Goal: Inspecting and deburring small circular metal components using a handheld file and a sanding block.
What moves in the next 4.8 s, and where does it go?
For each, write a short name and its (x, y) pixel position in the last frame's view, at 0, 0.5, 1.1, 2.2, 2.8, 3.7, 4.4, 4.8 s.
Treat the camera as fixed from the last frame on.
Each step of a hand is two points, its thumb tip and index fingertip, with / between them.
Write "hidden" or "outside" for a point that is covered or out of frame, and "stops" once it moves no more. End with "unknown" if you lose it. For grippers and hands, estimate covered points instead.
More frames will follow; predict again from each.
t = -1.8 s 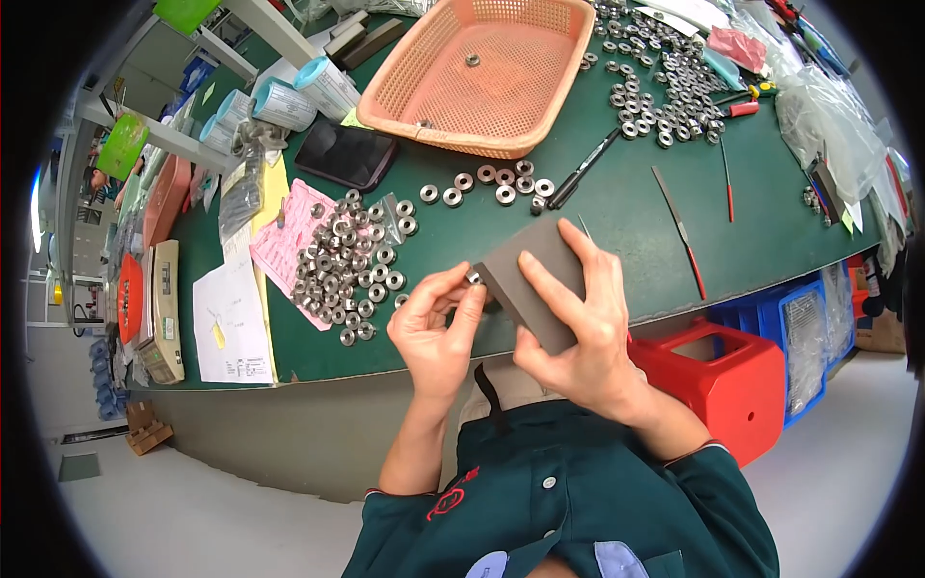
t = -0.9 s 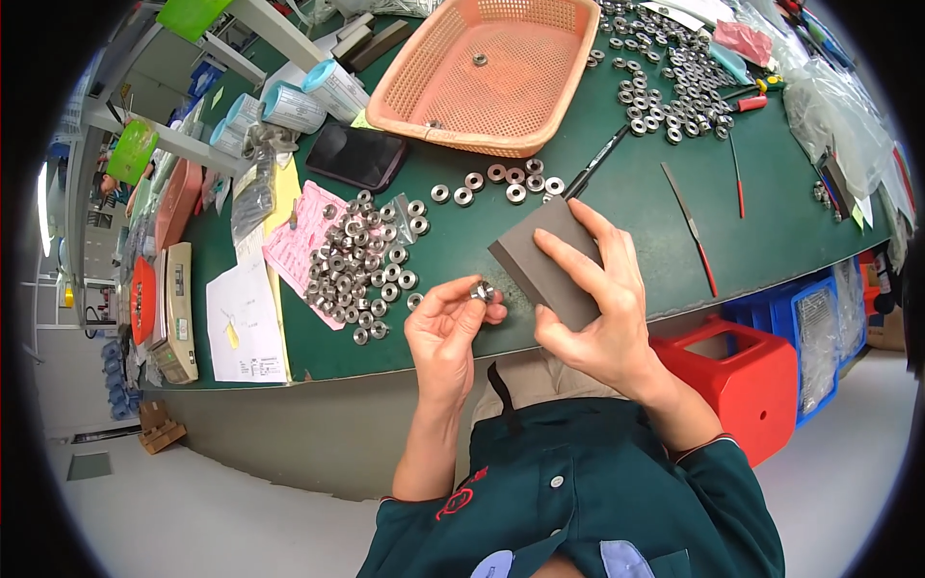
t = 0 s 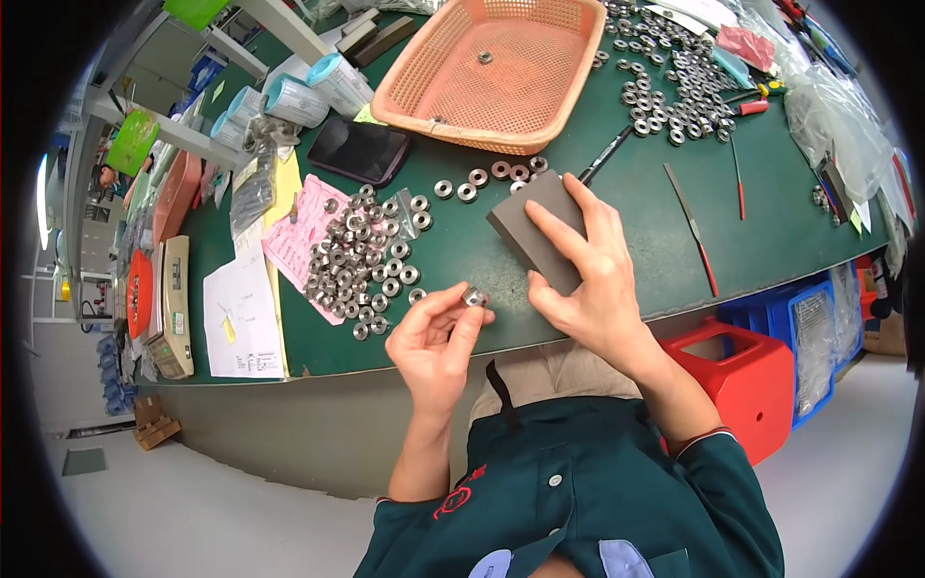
small metal ring: (474, 298) (502, 297) (508, 308) (492, 294) (475, 288) hidden hidden (493, 280)
gray sanding block: (546, 236) (541, 246) (541, 246) (541, 246) (541, 246) (538, 279) (588, 239) (587, 248)
left hand: (475, 312)/(463, 286) (500, 312)/(488, 280) (504, 323)/(499, 290) (475, 301)/(485, 278) (450, 291)/(478, 277) (459, 296)/(474, 294) (489, 570)/(537, 536) (473, 288)/(487, 261)
right hand: (537, 275)/(532, 208) (520, 301)/(519, 294) (524, 314)/(529, 312) (579, 305)/(589, 286) (541, 299)/(551, 230) (548, 336)/(544, 279) (597, 305)/(610, 238) (594, 305)/(605, 244)

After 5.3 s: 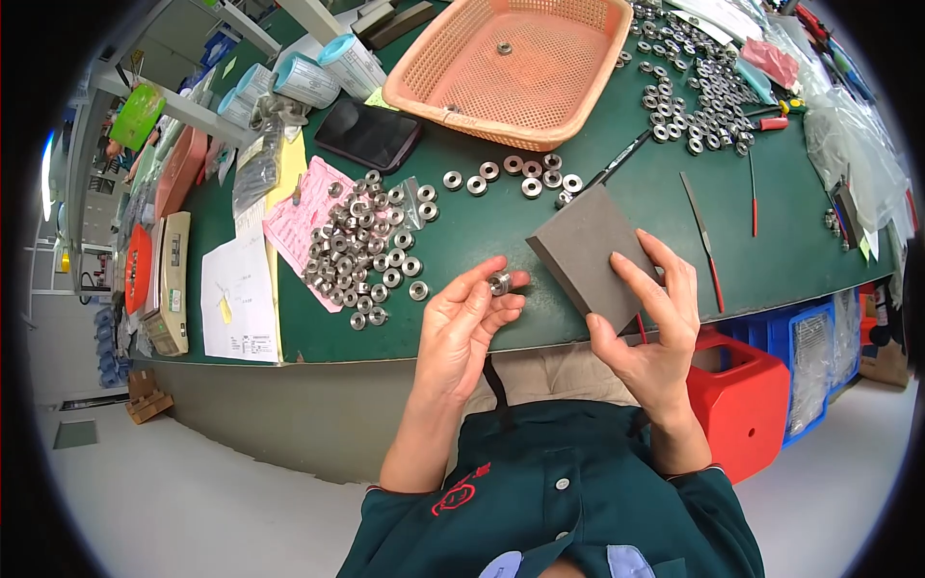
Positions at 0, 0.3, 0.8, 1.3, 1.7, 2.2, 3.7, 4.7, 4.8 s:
small metal ring: (500, 283) (499, 287) (500, 286) (494, 289) (504, 300) (518, 299) (481, 298) (473, 301) (477, 308)
gray sanding block: (594, 260) (589, 265) (582, 272) (573, 280) (559, 264) (558, 249) (569, 280) (578, 261) (579, 261)
left hand: (475, 281)/(496, 259) (475, 285)/(497, 263) (483, 288)/(499, 262) (473, 295)/(492, 276) (485, 303)/(502, 289) (499, 303)/(506, 283) (451, 287)/(483, 289) (457, 286)/(481, 281) (457, 287)/(485, 290)

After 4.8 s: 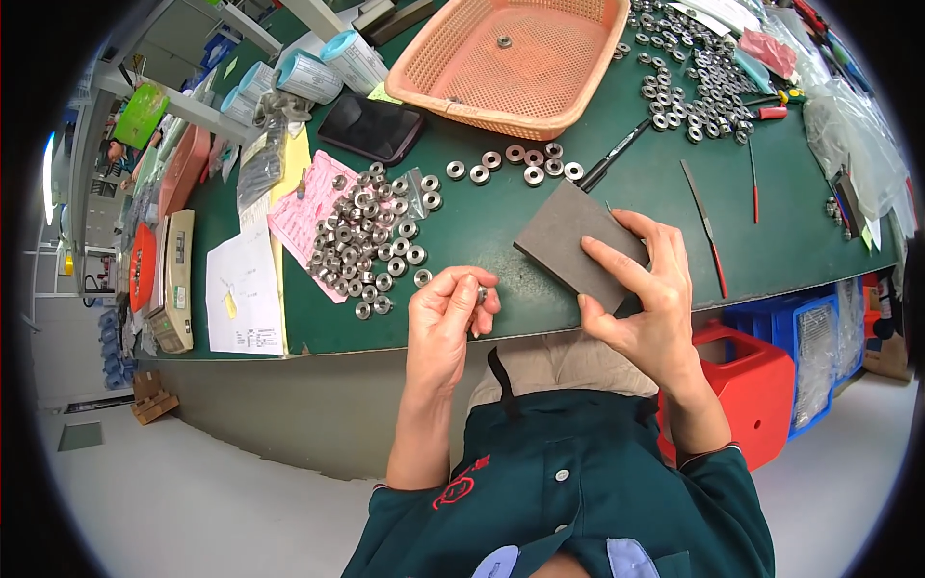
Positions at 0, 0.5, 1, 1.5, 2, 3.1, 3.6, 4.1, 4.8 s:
small metal ring: (481, 295) (475, 282) (479, 284) (481, 288) (483, 291) hidden (489, 299) (484, 273) (480, 271)
gray sanding block: (581, 247) (587, 249) (559, 268) (527, 290) (563, 222) (541, 264) (569, 231) (566, 231) (587, 204)
left hand: (462, 275)/(489, 277) (458, 277)/(486, 254) (471, 288)/(480, 267) (479, 288)/(481, 267) (470, 290)/(478, 271) (486, 294)/(485, 266) (480, 309)/(486, 275) (462, 282)/(475, 255) (458, 281)/(474, 249)

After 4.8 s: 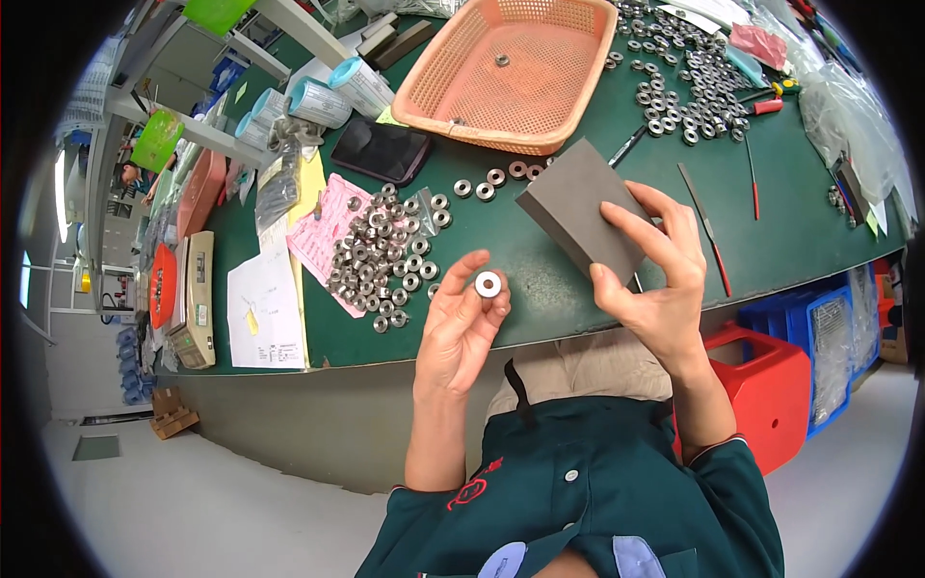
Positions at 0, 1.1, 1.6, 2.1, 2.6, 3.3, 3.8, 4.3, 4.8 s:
gray sanding block: (584, 215) (569, 252) (556, 262) (543, 271) stops
left hand: (467, 295)/(481, 264) (452, 282)/(478, 262) (444, 283)/(470, 270) (452, 287)/(471, 271) (450, 286)/(475, 271) (453, 288)/(474, 276) (447, 289)/(479, 269) stops
right hand: (599, 271)/(607, 213) (580, 299)/(579, 246) unknown

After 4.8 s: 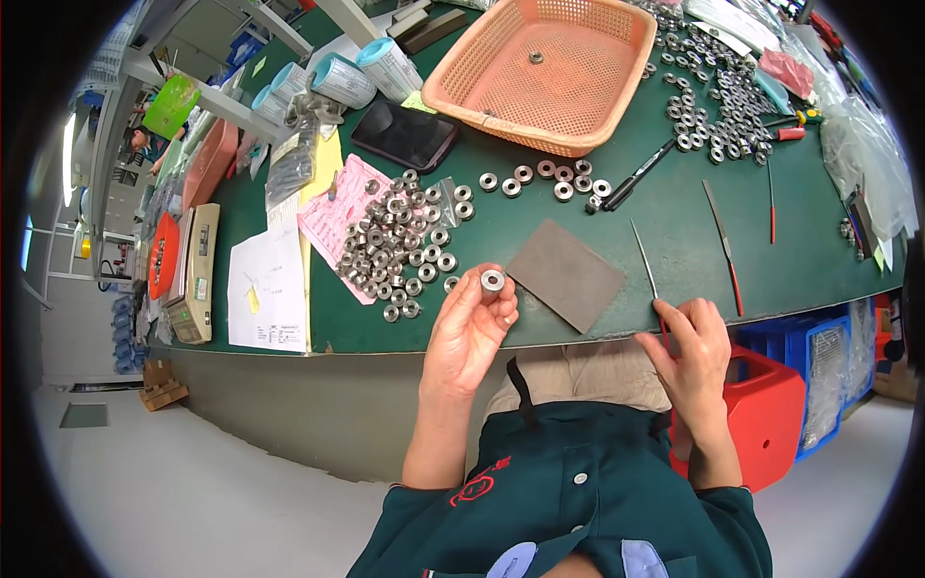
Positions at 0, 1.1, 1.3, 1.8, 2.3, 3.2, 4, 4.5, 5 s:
small metal ring: (493, 282) (497, 291) (499, 291) (495, 281) (500, 293) (501, 296) (498, 304) (496, 304) (484, 303)
red-handled needle file: (653, 286) (586, 318) (579, 316) (542, 346) (575, 312) (600, 301) (573, 298) (580, 297) (650, 280)
left hand: (464, 277)/(492, 271) (467, 281)/(495, 280) (469, 282)/(496, 279) (471, 276)/(492, 272) (469, 278)/(501, 285) (474, 274)/(501, 292) (474, 283)/(498, 299) (469, 285)/(494, 296) (453, 285)/(484, 295)
right hand: (641, 338)/(659, 307) (611, 353)/(631, 325) (599, 352)/(616, 327) (565, 394)/(564, 378) (609, 325)/(611, 326) (626, 300)/(623, 293) (577, 292)/(580, 288) (581, 296)/(586, 290) (706, 282)/(696, 275)

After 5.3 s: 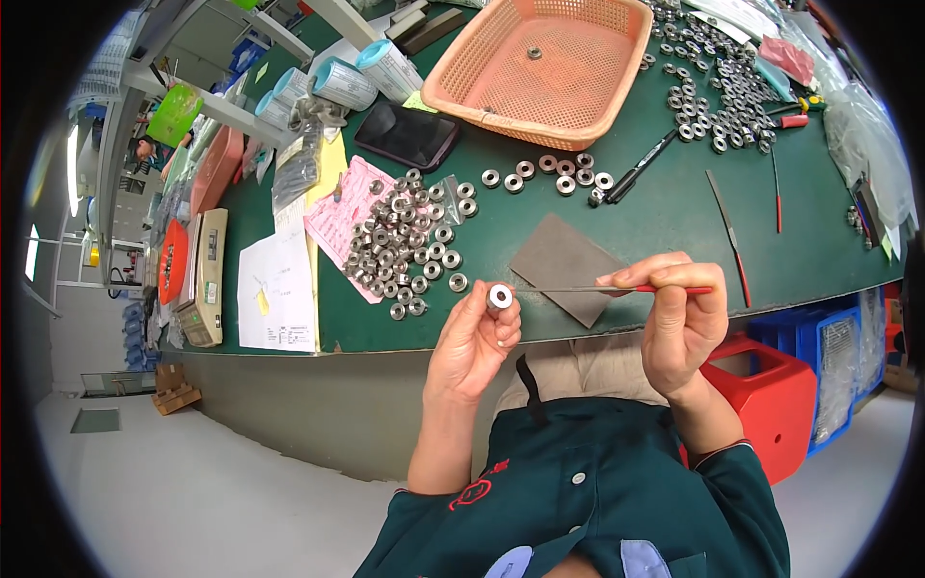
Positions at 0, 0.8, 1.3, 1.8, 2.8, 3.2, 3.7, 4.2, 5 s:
small metal ring: (500, 298) (512, 310) (518, 310) (494, 310) (501, 301) (496, 298) (498, 297) (499, 292) hidden
gray sanding block: (569, 270) (569, 270) (569, 270) (569, 270) (569, 270) (569, 270) (568, 269) (567, 269) (528, 299)
red-handled needle file: (614, 289) (587, 280) (587, 279) (667, 243) (673, 253) stops
left hand: (463, 280)/(500, 291) (484, 289)/(507, 312) (488, 283)/(510, 314) (466, 289)/(490, 310) (482, 311)/(490, 279) (477, 308)/(489, 278) (481, 307)/(492, 279) (486, 307)/(492, 274) (472, 310)/(502, 278)
right hand: (658, 284)/(651, 277) (586, 270)/(585, 272) (588, 272)/(588, 267) (720, 245)/(712, 237) (619, 327)/(632, 278) (575, 332)/(585, 250) unknown

